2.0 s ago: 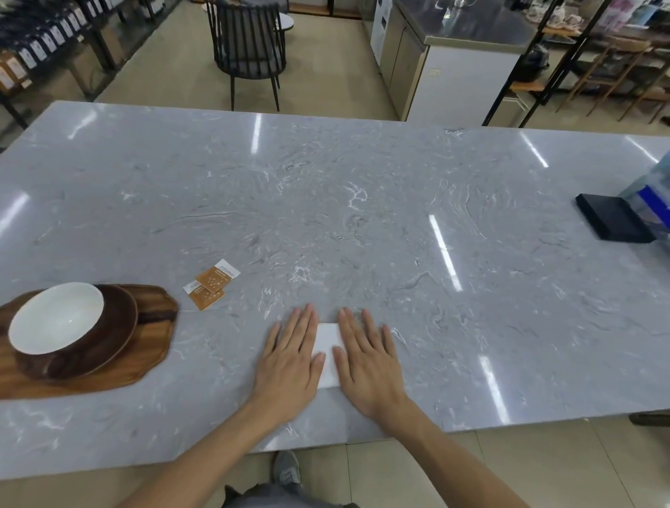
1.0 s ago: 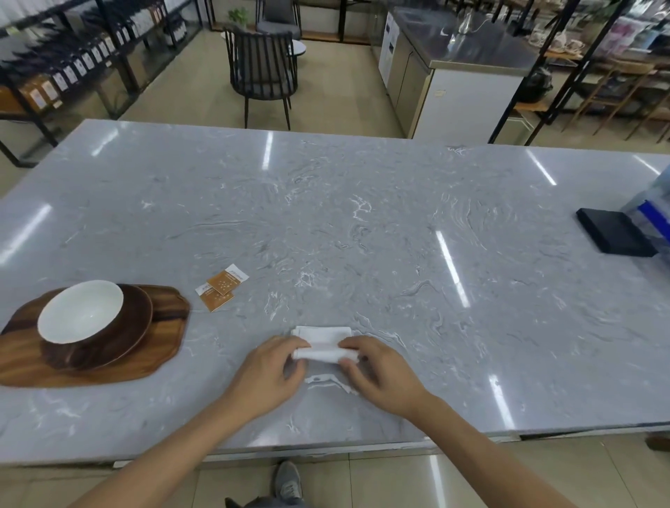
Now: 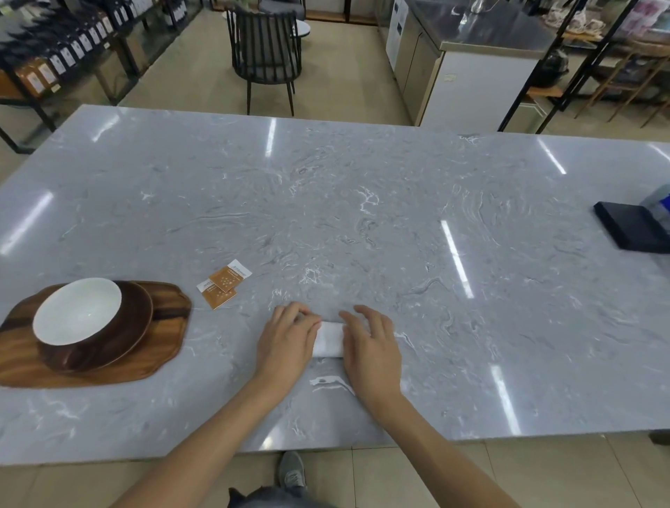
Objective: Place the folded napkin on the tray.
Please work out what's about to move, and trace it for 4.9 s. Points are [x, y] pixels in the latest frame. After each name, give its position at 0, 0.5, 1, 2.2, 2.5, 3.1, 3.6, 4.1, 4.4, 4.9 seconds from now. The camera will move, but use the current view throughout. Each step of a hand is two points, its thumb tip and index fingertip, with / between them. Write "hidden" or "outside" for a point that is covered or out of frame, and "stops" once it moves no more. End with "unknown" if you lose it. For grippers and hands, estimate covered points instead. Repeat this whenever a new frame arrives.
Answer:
white folded napkin: [329, 339] [328, 342] [331, 343] [118, 462] outside outside outside [5, 340] [14, 340] [22, 337]
left hand: [312, 329]/[319, 322] [320, 342]/[315, 309] [323, 349]/[313, 323] [104, 469]/[95, 440] outside outside outside/[4, 311] [9, 311]/[37, 299] [20, 317]/[55, 305] [16, 316]/[61, 291]
right hand: [348, 336]/[344, 316] [345, 330]/[347, 304] [340, 339]/[340, 314] [138, 487]/[159, 461] outside outside outside outside/[8, 349] outside/[19, 349] outside/[27, 346]

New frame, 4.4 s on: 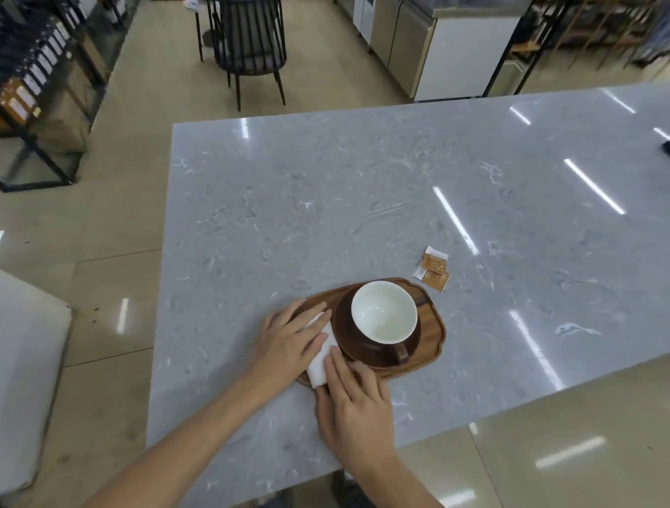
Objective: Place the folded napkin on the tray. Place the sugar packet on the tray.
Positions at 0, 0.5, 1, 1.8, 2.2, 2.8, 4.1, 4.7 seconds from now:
orange and white sugar packet: [431, 278] [431, 278] [431, 278] [431, 278] [431, 278] [435, 276] [434, 301] [440, 305]
orange and white sugar packet: [434, 261] [434, 261] [434, 261] [434, 261] [434, 259] [449, 256] [443, 277] [463, 297]
left hand: [321, 333]/[328, 317] [320, 331]/[327, 303] [310, 306]/[312, 272] [411, 268]/[412, 247] [449, 253]/[440, 236] [450, 259]/[435, 244] [450, 294]/[447, 289] [466, 308]/[460, 292]
right hand: [320, 391]/[330, 360] [319, 386]/[330, 357] [367, 340]/[369, 317] [469, 269]/[468, 253] [440, 263]/[443, 245] [461, 257]/[460, 245] [450, 273]/[447, 269] [467, 287]/[458, 285]

